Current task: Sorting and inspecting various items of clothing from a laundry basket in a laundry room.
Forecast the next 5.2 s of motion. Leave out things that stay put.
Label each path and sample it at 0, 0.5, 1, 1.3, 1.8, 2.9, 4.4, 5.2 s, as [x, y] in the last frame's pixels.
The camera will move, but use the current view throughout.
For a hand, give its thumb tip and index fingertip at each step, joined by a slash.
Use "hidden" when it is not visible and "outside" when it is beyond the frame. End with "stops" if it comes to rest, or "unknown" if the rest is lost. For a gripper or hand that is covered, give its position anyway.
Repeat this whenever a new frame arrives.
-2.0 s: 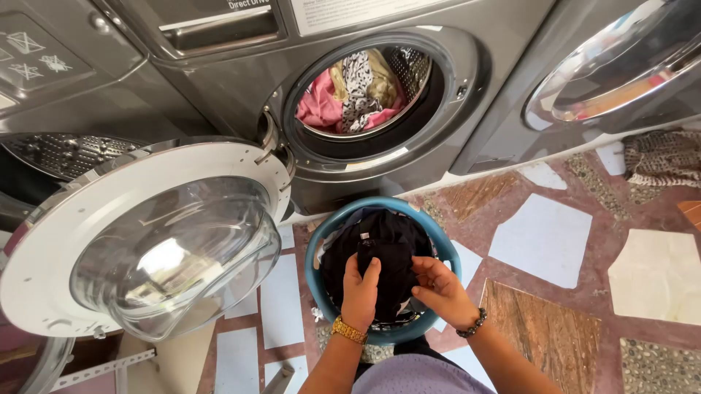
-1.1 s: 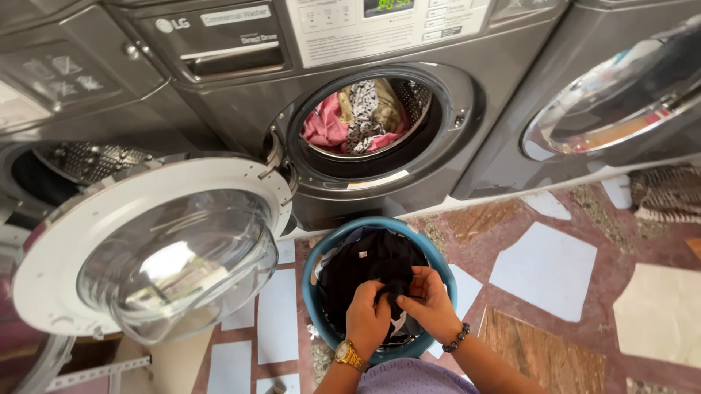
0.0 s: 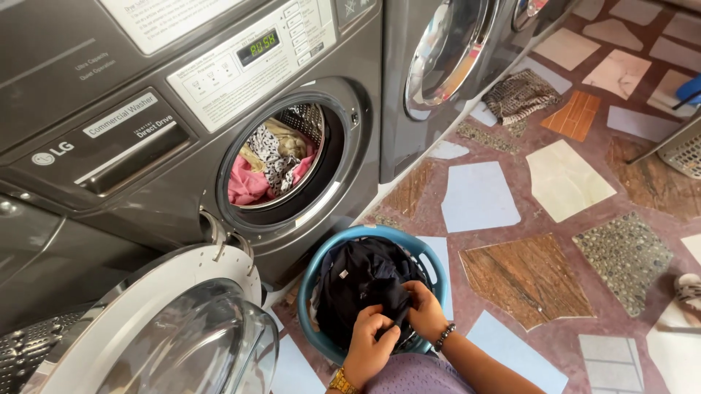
small black garment: [389, 301] [384, 301] [368, 305] [374, 304] [371, 290] [370, 299] [367, 315] [362, 310]
left hand: [393, 330]/[390, 332] [342, 288]/[349, 295] [347, 294]/[339, 292] [358, 297]/[349, 294] [360, 298]/[346, 292] [352, 311]/[350, 308] [348, 318]/[346, 317] [349, 320]/[351, 314]
right hand: [403, 309]/[399, 288] [411, 300]/[404, 285] [400, 316]/[390, 290] [389, 303]/[389, 291] [391, 279]/[387, 277] [390, 295]/[386, 294] [377, 307]/[376, 308] [377, 304]/[376, 301]

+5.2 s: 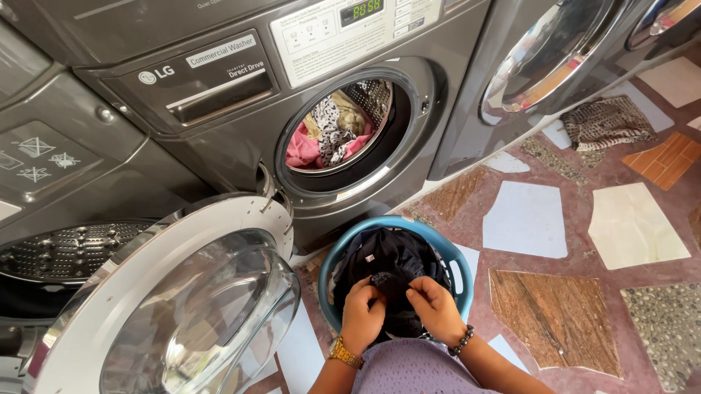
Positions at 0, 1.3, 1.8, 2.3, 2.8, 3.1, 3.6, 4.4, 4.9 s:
small black garment: [394, 295] [409, 302] [415, 301] [410, 286] [412, 295] [408, 299] [397, 294] [404, 298] [404, 300]
left hand: [380, 301]/[383, 296] [398, 293]/[397, 291] [406, 298]/[407, 294] [396, 292]/[391, 280] [398, 300]/[396, 267] [402, 288]/[401, 281] [373, 277]/[375, 277] [391, 283]/[389, 279] [387, 281]/[384, 284]
right hand: [410, 294]/[409, 291] [410, 298]/[410, 287] [416, 293]/[418, 279] [428, 282]/[425, 277] [430, 280]/[427, 283] [418, 290]/[420, 282] [427, 284]/[429, 277] [416, 300]/[414, 292] [427, 293]/[426, 288]

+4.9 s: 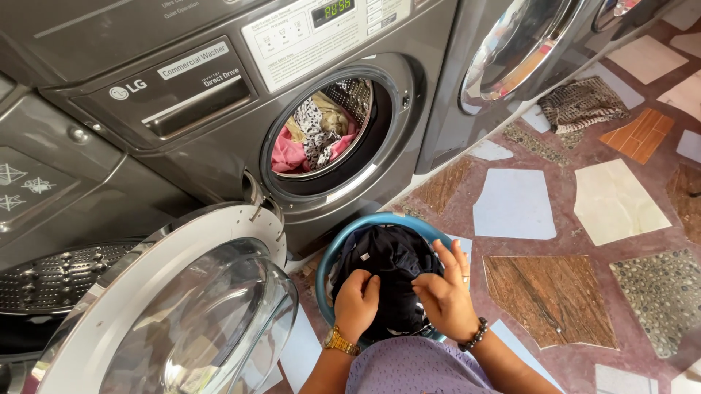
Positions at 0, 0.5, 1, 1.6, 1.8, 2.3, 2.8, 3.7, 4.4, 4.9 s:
small black garment: [396, 295] [399, 294] [396, 295] [393, 275] [392, 271] [414, 281] [393, 282] [399, 289] [384, 279] [384, 284]
left hand: [378, 278]/[376, 281] [391, 286]/[387, 286] [385, 288]/[382, 285] [358, 267]/[367, 262] [353, 266]/[369, 265] [411, 310]/[403, 277] [372, 282]/[376, 271] [404, 310]/[394, 288] [351, 268]/[361, 258] [357, 272]/[369, 263]
right hand: [418, 286]/[417, 282] [411, 297]/[408, 285] [407, 293]/[405, 285] [415, 318]/[411, 274] [410, 306]/[406, 286] [420, 281]/[414, 272] [410, 291]/[412, 272] [412, 284]/[409, 275] [413, 288]/[413, 273] [410, 278]/[410, 269]

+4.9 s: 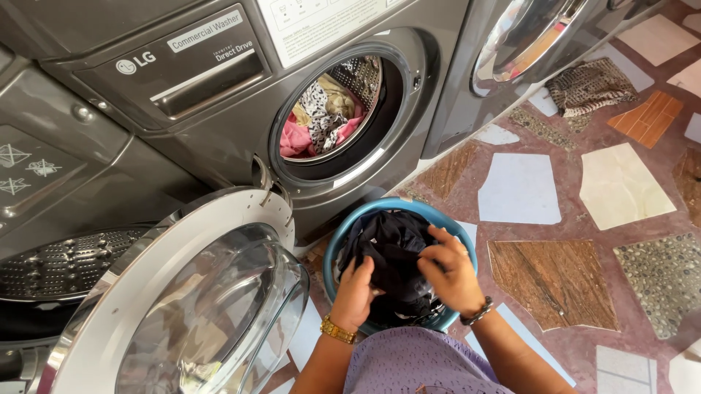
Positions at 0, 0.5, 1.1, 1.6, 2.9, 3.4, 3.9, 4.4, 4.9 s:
small black garment: [395, 269] [403, 267] [407, 275] [416, 273] [411, 264] [414, 268] [407, 275] [415, 278] [418, 282]
left hand: [369, 258]/[379, 248] [373, 256]/[391, 258] [414, 276]/[399, 274] [393, 259]/[392, 259] [410, 269]/[395, 262] [393, 260]/[399, 257] [385, 256]/[405, 252] [393, 260]/[402, 268] [392, 259]/[400, 264]
right hand: [422, 263]/[422, 254] [421, 267]/[433, 246] [415, 273]/[413, 253] [441, 248]/[431, 249] [433, 261]/[431, 251] [437, 271]/[434, 252] [430, 261]/[419, 264] [439, 262]/[421, 261] [419, 284]/[413, 271]

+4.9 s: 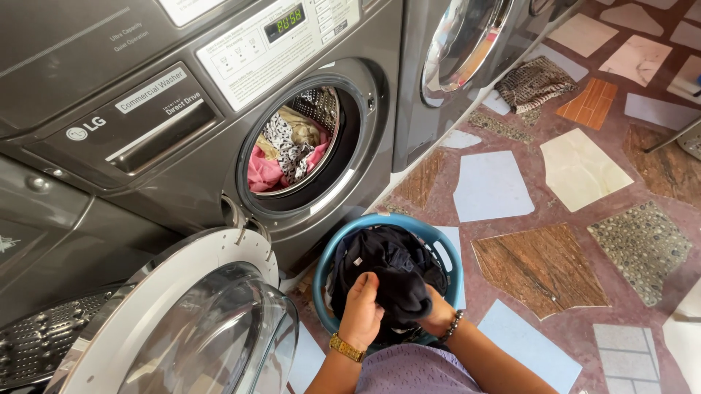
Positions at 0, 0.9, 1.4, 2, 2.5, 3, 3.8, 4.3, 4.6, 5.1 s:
small black garment: [402, 293] [388, 264] [393, 288] [394, 299] [405, 294] [415, 294] [409, 287] [428, 283] [423, 277] [429, 276]
left hand: [373, 275]/[382, 279] [342, 268]/[349, 269] [362, 284]/[359, 281] [391, 307]/[384, 309] [407, 310]/[403, 316] [425, 315]/[421, 321] [395, 294]/[396, 291] [378, 283]/[400, 280] [397, 278]/[407, 270] [417, 280]/[418, 277]
right hand: [404, 296]/[397, 283] [442, 243]/[441, 241] [428, 271]/[422, 274] [405, 294]/[406, 284] [420, 307]/[414, 292] [431, 294]/[431, 283] [424, 289]/[422, 296] [462, 269]/[437, 265] [451, 268]/[457, 254] [445, 284]/[436, 274]

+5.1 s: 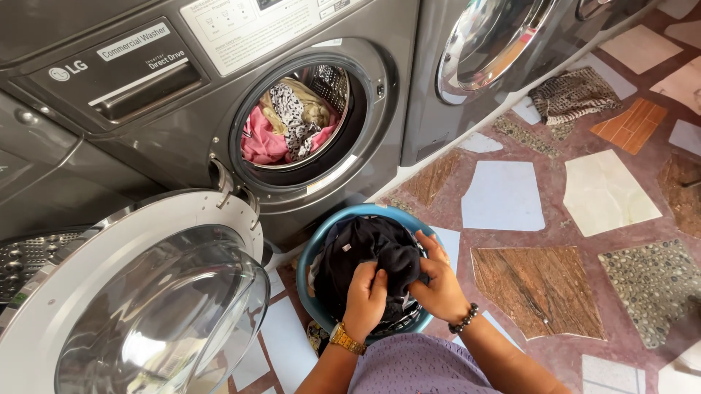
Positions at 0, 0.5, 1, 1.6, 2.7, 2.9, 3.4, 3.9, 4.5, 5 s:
small black garment: [399, 269] [395, 268] [396, 279] [397, 273] [395, 278] [387, 273] [385, 281] [382, 275] [376, 315] [380, 287]
left hand: [383, 270]/[386, 268] [368, 269]/[366, 263] [382, 266]/[377, 270] [375, 274]/[371, 274] [385, 280]/[381, 282] [356, 269]/[354, 262] [369, 279]/[373, 282] [343, 275]/[348, 289] [361, 313]/[359, 315] [346, 302]/[346, 311]
right hand: [414, 281]/[407, 269] [423, 274]/[423, 268] [414, 285]/[415, 269] [423, 267]/[410, 256] [412, 274]/[411, 269] [417, 271]/[413, 270] [404, 291]/[395, 275] [431, 263]/[430, 261] [411, 307]/[407, 305] [434, 260]/[426, 264]

